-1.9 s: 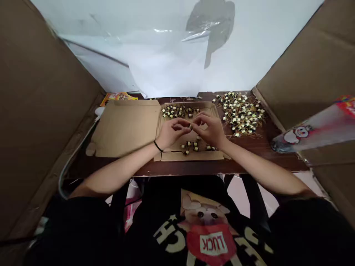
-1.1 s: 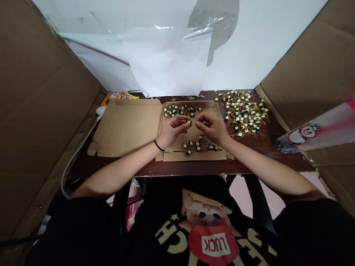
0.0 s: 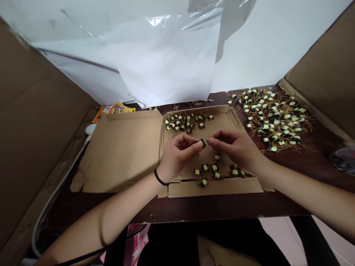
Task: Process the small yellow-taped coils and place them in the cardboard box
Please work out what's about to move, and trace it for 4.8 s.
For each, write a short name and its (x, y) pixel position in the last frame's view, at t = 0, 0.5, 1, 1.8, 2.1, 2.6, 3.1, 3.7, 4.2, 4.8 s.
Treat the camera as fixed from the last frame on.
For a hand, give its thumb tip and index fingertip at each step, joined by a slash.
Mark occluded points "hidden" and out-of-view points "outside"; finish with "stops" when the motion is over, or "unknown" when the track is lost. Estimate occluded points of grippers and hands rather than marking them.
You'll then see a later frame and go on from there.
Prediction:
small yellow-taped coil with copper leads: (202, 143) (201, 142) (200, 142) (202, 144) (203, 144) (204, 144) (202, 142) (201, 142) (205, 147) (205, 151)
left hand: (205, 146)/(197, 145) (203, 143)/(196, 143) (203, 143)/(195, 143) (205, 145)/(198, 145) (206, 146)/(199, 145) (206, 146)/(199, 145) (205, 144)/(197, 144) (205, 143)/(197, 143) (211, 151)/(203, 138) (214, 157)/(204, 136)
right hand: (206, 141)/(209, 146) (207, 139)/(210, 141) (213, 141)/(215, 145) (209, 143)/(208, 146) (206, 142)/(212, 150) (206, 141)/(213, 149) (207, 140)/(213, 148) (214, 129)/(215, 140) (209, 144)/(205, 147) (205, 148)/(207, 152)

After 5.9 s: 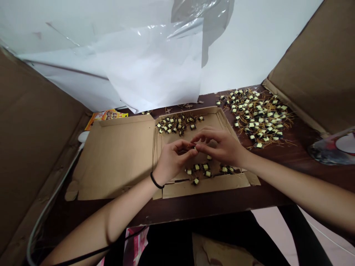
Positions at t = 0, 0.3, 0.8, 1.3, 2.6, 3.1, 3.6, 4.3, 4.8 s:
left hand: (200, 151)/(196, 149) (201, 151)/(195, 149) (199, 149)/(193, 148) (198, 149)/(192, 148) (201, 151)/(198, 147) (199, 149)/(196, 150) (202, 153)/(198, 155) (198, 151)/(199, 146) (194, 149)/(196, 146)
right hand: (195, 146)/(192, 145) (197, 142)/(200, 145) (199, 139)/(203, 143) (200, 140)/(203, 143) (199, 144)/(201, 148) (199, 142)/(201, 146) (198, 145)/(199, 150) (207, 133)/(197, 132) (204, 149)/(192, 150)

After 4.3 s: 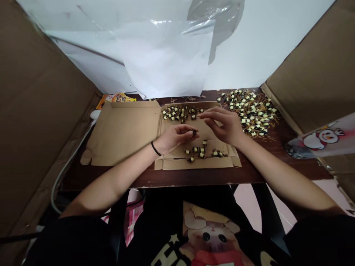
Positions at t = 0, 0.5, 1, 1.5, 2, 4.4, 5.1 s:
small yellow-taped coil with copper leads: (194, 134) (191, 131) (191, 131) (191, 131) (191, 133) (195, 121) (194, 125)
left hand: (195, 133)/(196, 132) (192, 131)/(194, 131) (192, 132)/(194, 131) (192, 132)/(194, 131) (192, 134)/(194, 134) (152, 84)/(158, 92) (196, 125)/(194, 123)
right hand: (204, 120)/(196, 119) (200, 133)/(190, 131) (199, 134)/(189, 131) (198, 135)/(190, 132) (198, 136)/(191, 135) (197, 121)/(193, 121) (195, 126)/(192, 124)

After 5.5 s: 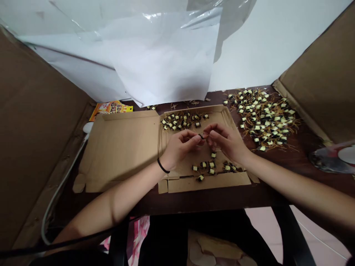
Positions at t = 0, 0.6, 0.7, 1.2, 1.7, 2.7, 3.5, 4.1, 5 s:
left hand: (203, 137)/(199, 139) (205, 139)/(201, 139) (205, 139)/(202, 138) (207, 142)/(204, 141) (208, 143)/(204, 145) (202, 135)/(198, 138) (202, 141)/(204, 142) (202, 142)/(203, 143) (202, 135)/(200, 134)
right hand: (208, 132)/(204, 131) (204, 138)/(207, 141) (205, 138)/(207, 142) (203, 138)/(207, 141) (205, 138)/(207, 142) (204, 139)/(200, 142) (209, 147)/(199, 144) (209, 148)/(199, 145) (204, 139)/(200, 133)

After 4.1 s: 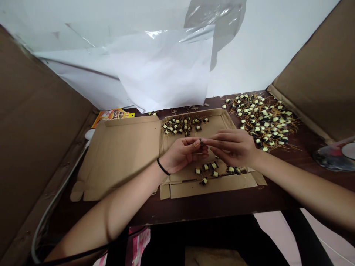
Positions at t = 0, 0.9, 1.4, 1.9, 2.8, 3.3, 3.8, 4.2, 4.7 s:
left hand: (204, 142)/(206, 145) (204, 136)/(202, 136) (204, 138)/(202, 140) (204, 136)/(201, 137) (209, 140)/(207, 140) (208, 139)/(205, 140) (208, 140)/(205, 143) (208, 138)/(203, 141) (202, 135)/(198, 140)
right hand: (211, 149)/(201, 145) (206, 140)/(202, 134) (206, 139)/(203, 142) (206, 136)/(206, 139) (208, 135)/(209, 141) (207, 137)/(210, 141) (209, 136)/(213, 141) (208, 141)/(206, 145) (208, 146)/(205, 150)

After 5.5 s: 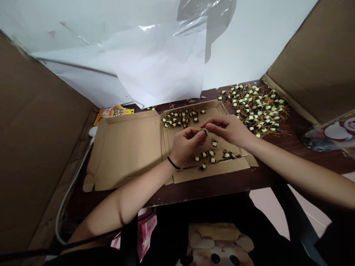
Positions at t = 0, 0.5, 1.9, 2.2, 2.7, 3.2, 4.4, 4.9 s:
small yellow-taped coil with copper leads: (205, 132) (206, 135) (200, 130) (199, 131) (202, 131) (205, 133) (209, 141) (210, 137)
left hand: (208, 131)/(204, 135) (209, 133)/(206, 136) (202, 129)/(198, 133) (201, 129)/(198, 133) (205, 128)/(201, 133) (210, 132)/(205, 135) (218, 145)/(208, 146) (215, 142)/(210, 141)
right hand: (203, 127)/(202, 130) (206, 130)/(208, 132) (204, 132)/(202, 131) (205, 130)/(205, 133) (208, 128)/(205, 133) (208, 128)/(207, 131) (207, 135)/(207, 140) (205, 128)/(204, 131)

